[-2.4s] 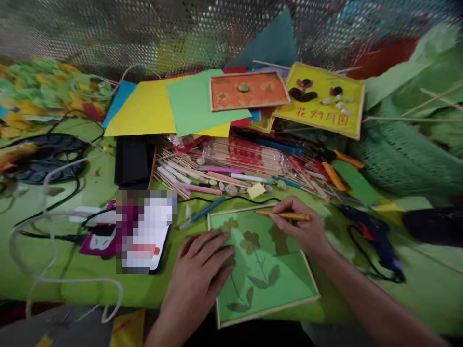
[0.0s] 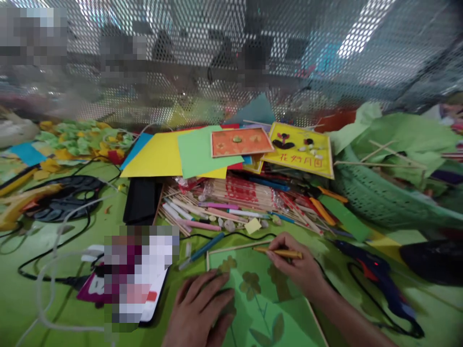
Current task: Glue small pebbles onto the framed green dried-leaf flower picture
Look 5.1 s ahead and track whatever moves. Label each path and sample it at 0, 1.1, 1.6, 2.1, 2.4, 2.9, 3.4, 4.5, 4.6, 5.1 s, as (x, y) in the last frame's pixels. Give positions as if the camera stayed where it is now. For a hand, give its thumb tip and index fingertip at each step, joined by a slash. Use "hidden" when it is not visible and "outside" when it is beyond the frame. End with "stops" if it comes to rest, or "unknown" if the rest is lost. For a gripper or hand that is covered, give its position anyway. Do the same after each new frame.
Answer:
yellow pen: (280, 253) (289, 252) (286, 255) (285, 254) (287, 257) (288, 257) (286, 252) (289, 255) (287, 256) (300, 246)
left hand: (224, 309)/(233, 294) (226, 309)/(237, 294) (228, 311)/(237, 294) (229, 312)/(238, 296) (228, 312)/(237, 295) (228, 311)/(237, 295) (228, 313)/(237, 295) (227, 309)/(235, 293) (228, 310)/(235, 293) (220, 302)/(228, 284)
right hand: (269, 251)/(272, 253) (277, 253)/(281, 253) (274, 254)/(279, 256) (273, 255)/(277, 256) (275, 256)/(280, 259) (278, 257)/(283, 260) (274, 252)/(279, 253) (277, 254)/(281, 253) (274, 256)/(278, 255) (288, 243)/(290, 242)

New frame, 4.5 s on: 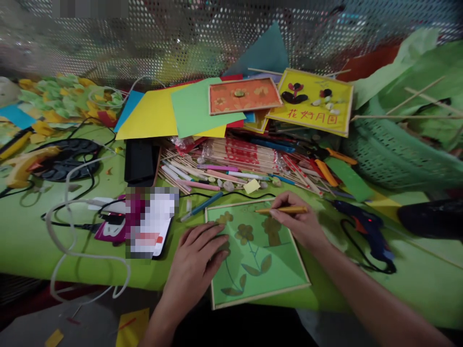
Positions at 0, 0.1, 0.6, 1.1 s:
yellow pen: (282, 210) (280, 211) (295, 202) (311, 203)
left hand: (222, 251)/(230, 239) (223, 251)/(230, 240) (216, 245)/(223, 233) (225, 212)/(228, 206)
right hand: (271, 209)/(275, 209) (268, 211)/(272, 210) (283, 200)/(285, 199) (299, 199)/(301, 198)

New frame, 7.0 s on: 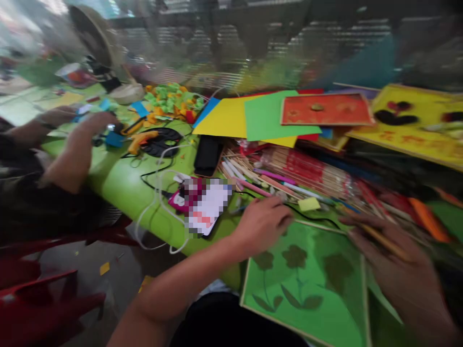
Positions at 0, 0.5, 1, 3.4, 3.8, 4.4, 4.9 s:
yellow pen: (378, 237) (379, 233) (390, 234) hidden hidden (418, 238) (426, 243)
left hand: (292, 218)/(290, 221) (288, 215)/(288, 218) (285, 215)/(287, 215) (274, 216)/(275, 217) (274, 215)/(274, 217) (276, 213)/(278, 215) (273, 213)/(276, 213)
right hand: (348, 231)/(352, 218) (349, 230)/(355, 217) (364, 229)/(366, 216) unknown

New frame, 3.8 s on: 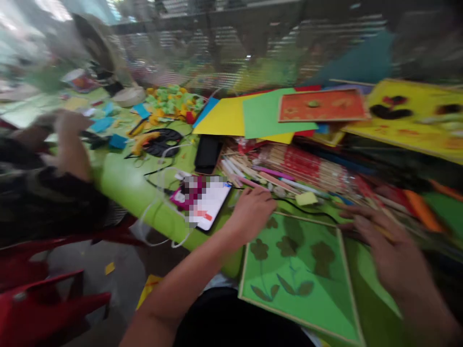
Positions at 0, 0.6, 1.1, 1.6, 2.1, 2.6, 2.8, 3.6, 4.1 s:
yellow pen: hidden (403, 225) (409, 228) (386, 226) (376, 225) (376, 221) (377, 221) (384, 224) (375, 222)
left hand: (270, 210)/(270, 212) (273, 208)/(274, 210) (270, 208)/(272, 208) (273, 208)/(274, 212) (274, 208)/(273, 210) (277, 207)/(278, 208) (281, 206)/(287, 205) (279, 205)/(284, 203) (277, 206)/(284, 208)

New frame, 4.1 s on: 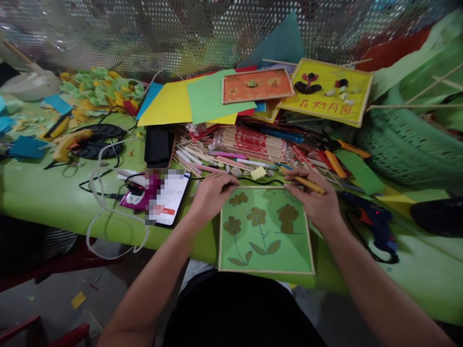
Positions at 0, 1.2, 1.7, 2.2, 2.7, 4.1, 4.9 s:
yellow pen: (304, 181) (305, 176) (304, 172) (299, 174) (299, 174) (293, 189) (289, 190)
left hand: (233, 186)/(239, 187) (230, 179)/(232, 180) (229, 178)/(231, 180) (228, 186)/(232, 186) (226, 187)/(230, 188) stops
right hand: (285, 185)/(289, 174) (312, 177)/(300, 171) (303, 179)/(305, 167) (305, 182)/(305, 169) (305, 182)/(304, 171) (284, 187)/(288, 187) (279, 188)/(284, 189)

